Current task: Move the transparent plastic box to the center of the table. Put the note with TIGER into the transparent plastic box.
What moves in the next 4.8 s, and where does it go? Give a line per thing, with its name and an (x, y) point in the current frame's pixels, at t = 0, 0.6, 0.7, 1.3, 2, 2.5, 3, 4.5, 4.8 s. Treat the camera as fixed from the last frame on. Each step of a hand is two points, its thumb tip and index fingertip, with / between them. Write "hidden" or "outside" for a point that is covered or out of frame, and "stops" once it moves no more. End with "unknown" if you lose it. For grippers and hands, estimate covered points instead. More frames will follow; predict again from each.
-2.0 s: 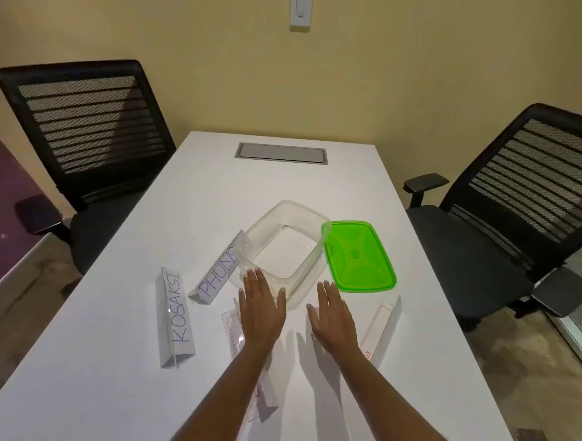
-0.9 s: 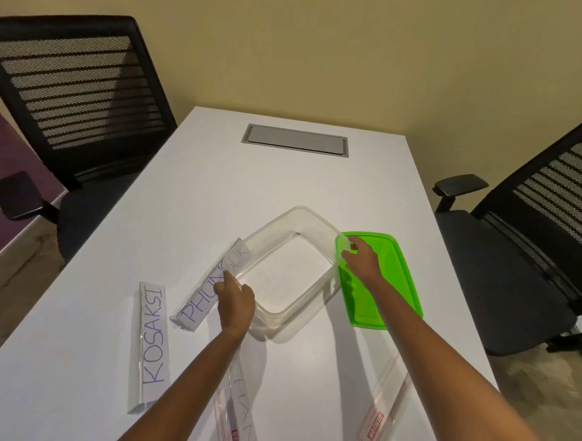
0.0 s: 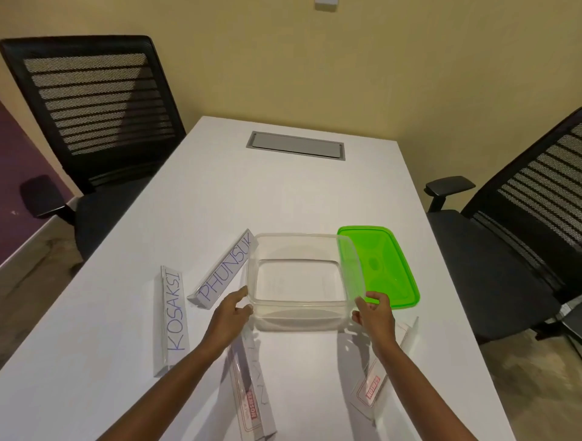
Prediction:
folded name card marked TIGER: (251, 382) (251, 382) (249, 376) (235, 354) (236, 298) (290, 286) (307, 275) (303, 274) (303, 277)
left hand: (249, 306)/(248, 285) (245, 364)/(248, 366) (257, 372)/(258, 375) (234, 366)/(240, 356) (213, 292)/(229, 290) (281, 295)/(282, 281) (292, 275)/(304, 269) (276, 268)/(255, 254) (276, 266)/(256, 255)
right hand: (357, 298)/(363, 294) (291, 374)/(288, 368) (276, 383)/(273, 375) (237, 377)/(230, 374) (253, 338)/(261, 300) (304, 287)/(318, 255) (353, 241)/(351, 242) (329, 270)/(335, 269) (328, 271)/(329, 270)

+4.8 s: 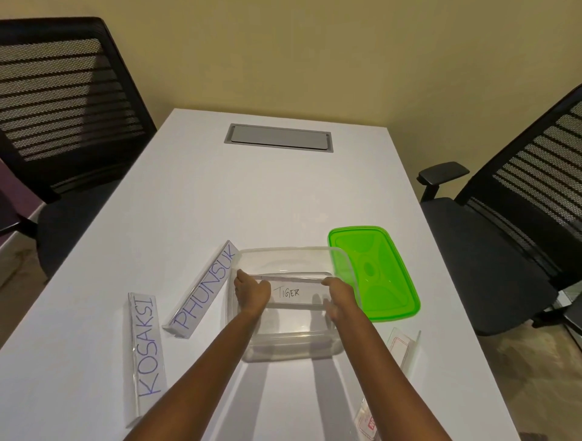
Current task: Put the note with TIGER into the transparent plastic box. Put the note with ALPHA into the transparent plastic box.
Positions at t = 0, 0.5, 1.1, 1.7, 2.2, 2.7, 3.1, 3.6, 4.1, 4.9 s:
folded name card marked ALPHA / PETER: (393, 377) (393, 377) (393, 377) (396, 380) (399, 379) (390, 352) (362, 335) (306, 300) (293, 302) (291, 317)
left hand: (261, 284)/(238, 271) (273, 296)/(255, 285) (298, 296)/(305, 285) (384, 427)/(377, 414) (373, 396)/(382, 394) (359, 377)/(380, 371) (310, 354)/(327, 356) (246, 292)/(248, 294) (252, 291)/(248, 285) (258, 308)/(258, 302)
right hand: (320, 286)/(321, 283) (313, 292)/(311, 289) (351, 286)/(341, 273) (413, 386)/(413, 365) (437, 372)/(441, 354) (411, 332)/(410, 319) (396, 300)/(403, 283) (361, 293)/(366, 289) (338, 294)/(340, 295) (334, 305)/(328, 298)

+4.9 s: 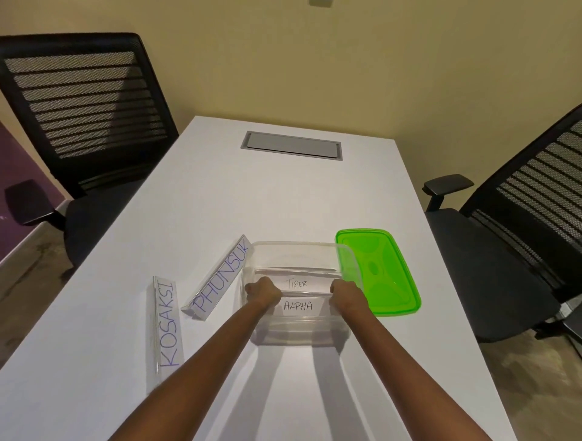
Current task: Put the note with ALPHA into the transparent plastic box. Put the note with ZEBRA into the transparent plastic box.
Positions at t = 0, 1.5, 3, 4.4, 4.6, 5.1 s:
folded name card marked ZEBRA / KOSAKSI: (166, 331) (163, 334) (165, 336) (308, 273) (304, 274) (300, 280)
left hand: (270, 295)/(270, 291) (163, 361)/(148, 347) (146, 340)/(149, 344) (260, 259)/(261, 261) (266, 267)/(254, 262) (277, 274)/(259, 269)
right hand: (340, 295)/(334, 290) (168, 383)/(189, 362) (199, 330)/(196, 338) (356, 265)/(362, 264) (347, 263)/(352, 258) (327, 274)/(330, 277)

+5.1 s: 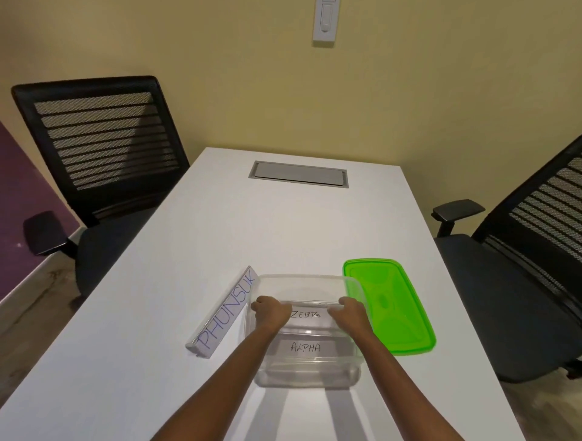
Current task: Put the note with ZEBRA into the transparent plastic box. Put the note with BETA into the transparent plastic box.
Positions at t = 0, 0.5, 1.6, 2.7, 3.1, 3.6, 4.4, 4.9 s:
folded name card marked BETA / PHUNSUK: (224, 313) (224, 313) (228, 306) (202, 304) (219, 313) (267, 327) (310, 323) (309, 329)
left hand: (283, 309)/(264, 303) (288, 308)/(263, 302) (206, 332)/(191, 332) (204, 321)/(213, 317) (184, 300)/(188, 294) (207, 317)/(217, 316) (255, 324)/(247, 322) (274, 326)/(262, 302)
right hand: (335, 309)/(338, 312) (332, 312)/(339, 304) (208, 340)/(209, 326) (214, 328)/(205, 326) (245, 327)/(239, 330) (316, 323)/(308, 330) (356, 314)/(361, 319) (350, 326)/(349, 312)

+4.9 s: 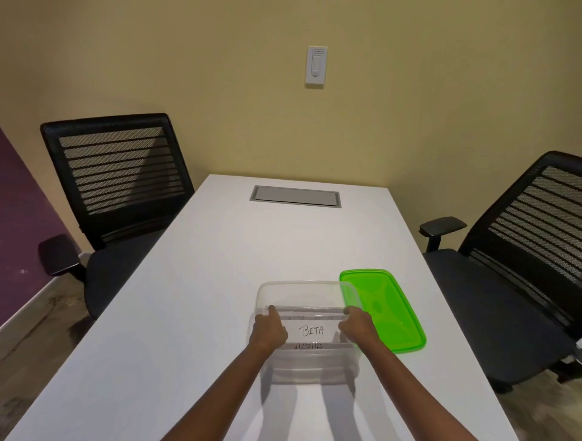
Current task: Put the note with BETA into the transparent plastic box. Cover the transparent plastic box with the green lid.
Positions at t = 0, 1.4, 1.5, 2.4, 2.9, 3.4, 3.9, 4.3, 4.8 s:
green plastic lid: (382, 309) (382, 309) (382, 309) (382, 309) (389, 316) (412, 292) (383, 264) (346, 253) (316, 283)
folded name card marked BETA / PHUNSUK: (311, 330) (306, 349) stops
left hand: (280, 326)/(268, 306) (278, 328)/(267, 305) (288, 328)/(277, 305) (397, 360)/(386, 333) (389, 358)/(383, 340) (404, 323)/(398, 290) (320, 297)/(310, 277) (279, 292)/(276, 283) (258, 306)/(263, 307)
right hand: (347, 324)/(346, 313) (340, 339)/(336, 329) (342, 335)/(336, 324) (406, 350)/(401, 330) (420, 407)/(420, 380) (438, 316)/(434, 309) (418, 271)/(425, 262) (387, 256)/(394, 247) (366, 278)/(368, 271)

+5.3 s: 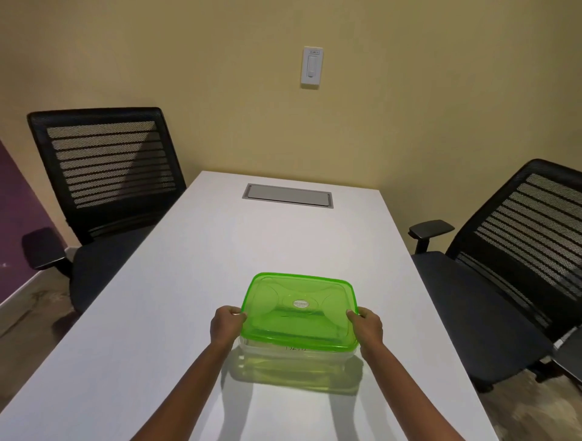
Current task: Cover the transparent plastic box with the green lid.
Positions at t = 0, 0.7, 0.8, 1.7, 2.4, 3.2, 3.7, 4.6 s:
left hand: (244, 317)/(241, 316) (242, 339)/(241, 341) (243, 339)/(240, 340) (250, 321)/(248, 328) (259, 279)/(257, 285) (256, 285)/(250, 291) (258, 284)/(254, 289) (244, 312)/(240, 326)
right hand: (349, 312)/(351, 312) (349, 320)/(353, 313) (350, 320)/(354, 314) (351, 312)/(356, 328) (344, 287)/(340, 300) (341, 286)/(338, 298) (338, 284)/(346, 295) (350, 325)/(357, 349)

